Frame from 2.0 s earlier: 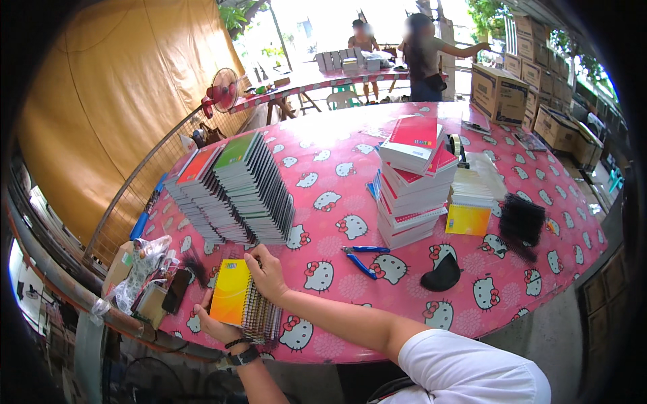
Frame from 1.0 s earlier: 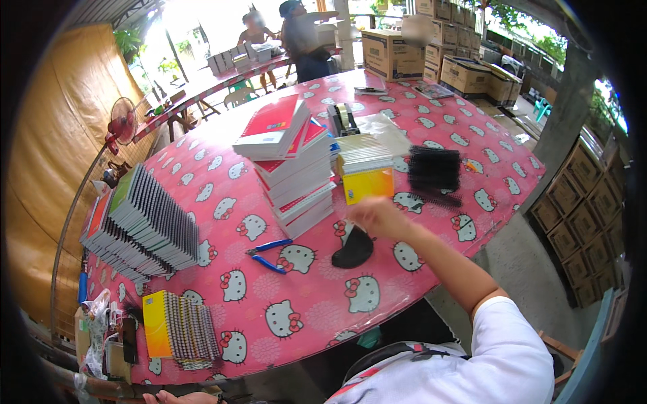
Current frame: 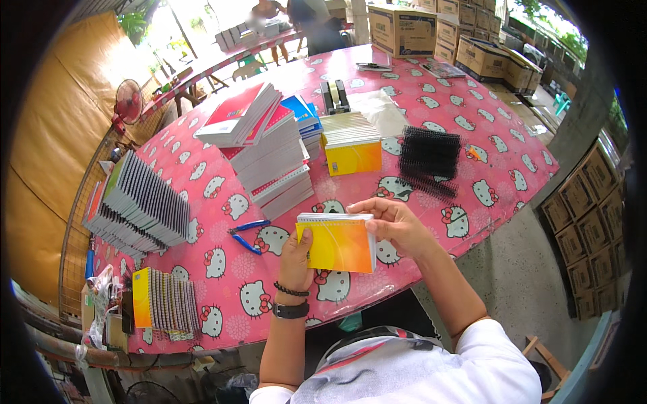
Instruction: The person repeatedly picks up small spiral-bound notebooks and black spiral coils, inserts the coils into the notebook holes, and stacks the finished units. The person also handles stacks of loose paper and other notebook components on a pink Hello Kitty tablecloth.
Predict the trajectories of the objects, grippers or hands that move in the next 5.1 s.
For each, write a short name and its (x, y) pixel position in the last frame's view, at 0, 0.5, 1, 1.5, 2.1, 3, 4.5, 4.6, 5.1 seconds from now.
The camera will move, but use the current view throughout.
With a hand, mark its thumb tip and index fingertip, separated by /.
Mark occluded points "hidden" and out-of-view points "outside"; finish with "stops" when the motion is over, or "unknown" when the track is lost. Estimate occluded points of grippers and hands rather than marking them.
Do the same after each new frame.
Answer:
yellow notebook: (337, 244) (322, 250) (319, 251) (319, 251) (324, 251) (330, 247) (335, 270) (334, 266) (321, 259)
left hand: (309, 229)/(320, 221) (302, 239)/(322, 231) (300, 241)/(319, 230) (302, 244)/(323, 232) (303, 243)/(326, 231) (312, 246)/(329, 237) (317, 273)/(318, 264) (316, 271)/(316, 261) (312, 267)/(292, 252)
right hand: (359, 231)/(349, 215) (339, 230)/(329, 214) (334, 233)/(326, 216) (337, 229)/(325, 214) (336, 238)/(347, 236) (347, 240)/(346, 231) (365, 168)/(364, 157) (361, 155)/(359, 141) (332, 240)/(329, 235)

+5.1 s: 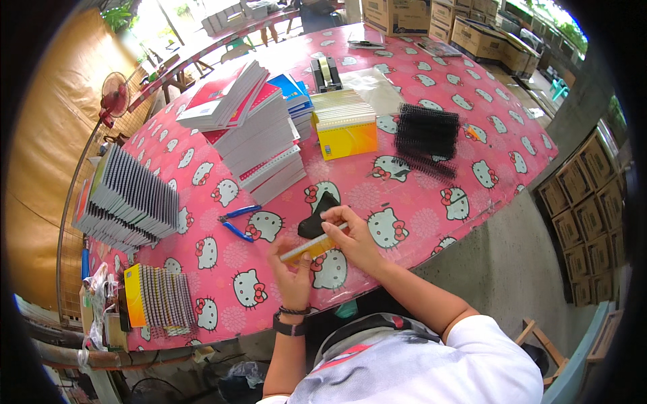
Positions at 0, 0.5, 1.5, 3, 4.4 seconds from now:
yellow notebook: (314, 245) (324, 252) (303, 258) (304, 261) (307, 273)
black spiral coil: hidden (410, 170) (353, 235) (354, 240) (353, 254)
left hand: (306, 254)/(284, 240) (315, 261)/(326, 243) (324, 256)/(321, 245) (326, 253)/(322, 249) (341, 267)/(334, 257)
right hand: (325, 225)/(322, 219) (415, 166)/(415, 156) (353, 241)/(345, 232) (356, 246)/(345, 237) (352, 260)/(342, 247)

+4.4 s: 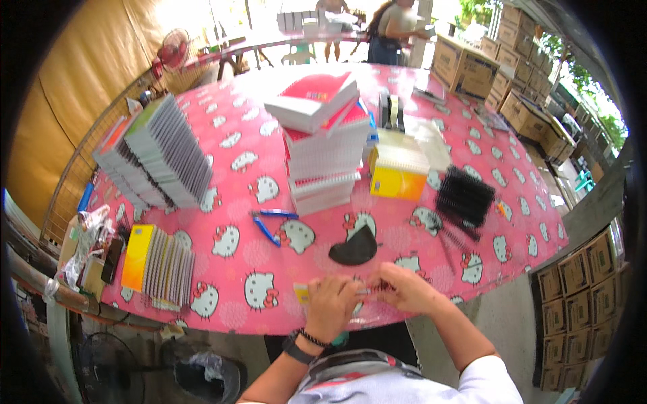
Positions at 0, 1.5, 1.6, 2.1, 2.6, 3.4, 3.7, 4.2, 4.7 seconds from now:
yellow notebook: (329, 293) (329, 296) (329, 295) (328, 296) (324, 302) (329, 302) (332, 298) (336, 300) (341, 300)
black curved pad: (355, 248) (400, 269) (401, 269) (391, 276) (371, 294) (364, 290) stops
black spiral coil: (378, 289) (387, 309) (387, 309) (384, 315) (369, 312) (375, 305) (365, 301) (371, 304) (372, 302)
left hand: (362, 298)/(360, 286) (348, 306)/(347, 295) (348, 306)/(347, 295) (354, 302)/(350, 293) (346, 310)/(337, 300) (341, 300)/(315, 276) (328, 300)/(310, 280) (328, 299)/(314, 288) (328, 296)/(317, 283)
right hand: (375, 294)/(370, 279) (387, 283)/(403, 253) (387, 283)/(403, 254) (388, 289)/(384, 263) (375, 309)/(362, 294) (368, 299)/(355, 288) (364, 295)/(350, 288) (359, 297)/(344, 291) (375, 301)/(354, 283)

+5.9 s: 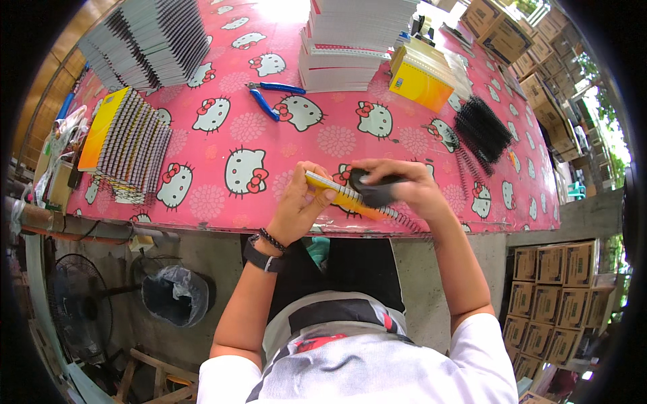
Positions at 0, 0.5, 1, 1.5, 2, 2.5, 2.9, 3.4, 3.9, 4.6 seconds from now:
yellow notebook: (346, 199) (350, 200) (344, 194) (336, 191) (331, 190) (328, 189) (328, 190) (332, 192) (336, 194) (357, 206)
black curved pad: (375, 188) (365, 177) (379, 154) (391, 147) (391, 147) (391, 147) (391, 147) (391, 147) (391, 147) (388, 155)
black spiral coil: (387, 212) (389, 203) (376, 192) (346, 180) (347, 180) (339, 178) (341, 182) (344, 182) (347, 184) (391, 212)
left hand: (332, 193)/(323, 179) (330, 192)/(322, 180) (324, 185)/(316, 174) (323, 179)/(318, 172) (321, 178)/(318, 170) (318, 176)/(316, 168) (318, 179)/(317, 169) (321, 183)/(320, 174) (325, 183)/(326, 176) (330, 197)/(331, 190)
right hand: (409, 178)/(371, 176) (400, 181)/(359, 173) (382, 166)/(375, 146) (347, 189)/(335, 169) (345, 187)/(334, 168) (333, 183)/(326, 161) (334, 188)/(326, 167) (340, 187)/(338, 175) (340, 191)/(332, 161) (380, 174)/(386, 136)

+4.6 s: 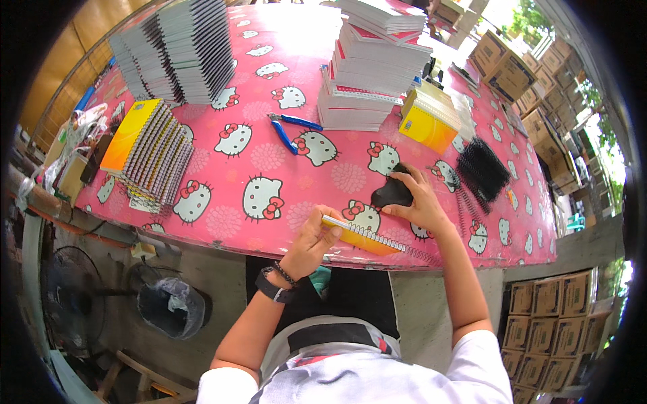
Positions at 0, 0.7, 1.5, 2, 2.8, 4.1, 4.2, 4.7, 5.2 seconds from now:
yellow notebook: (362, 237) (358, 240) (357, 240) (351, 240) (275, 241) (125, 133) stops
yellow notebook: (428, 129) (428, 129) (428, 129) (428, 129) (428, 129) (428, 129) (428, 129) (428, 121) (345, 223)
black curved pad: (393, 192) (367, 219) (381, 184) stops
black spiral coil: (392, 244) (380, 244) (370, 226) (362, 230) (266, 225) (138, 134) stops
left hand: (338, 227)/(339, 221) (336, 230)/(336, 223) (347, 229)/(339, 221) (340, 232)/(331, 226) (281, 219)/(257, 205) (82, 184)/(77, 171) (78, 214)/(73, 200) (195, 224)/(170, 209) (328, 228)/(320, 204)
right hand: (384, 209)/(392, 174) (369, 224)/(357, 209) (355, 230)/(352, 211) (340, 237)/(346, 219) (282, 221)/(266, 207) (249, 134)/(242, 123) (333, 128)/(327, 118) (438, 120)/(447, 111) (375, 217)/(378, 206)

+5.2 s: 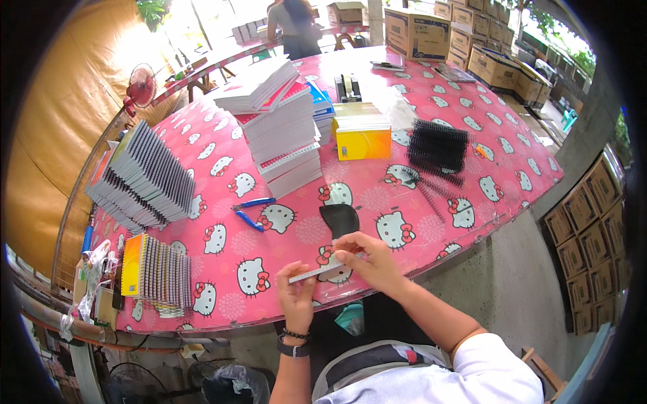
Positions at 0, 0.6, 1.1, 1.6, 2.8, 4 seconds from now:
yellow notebook: (321, 270) (331, 259) (321, 261) stops
black spiral coil: hidden (422, 180) (427, 174) (365, 242) (365, 247) (364, 251)
left hand: (312, 279)/(298, 262) (329, 272)/(338, 256) (318, 274)/(328, 258) (320, 273)/(331, 257) (327, 267)/(328, 258) (328, 265)/(328, 257)
right hand: (339, 255)/(339, 245) (428, 180)/(426, 171) (427, 173)/(427, 163) (352, 243)/(348, 227) (357, 256)/(349, 245) (358, 261)/(352, 252)

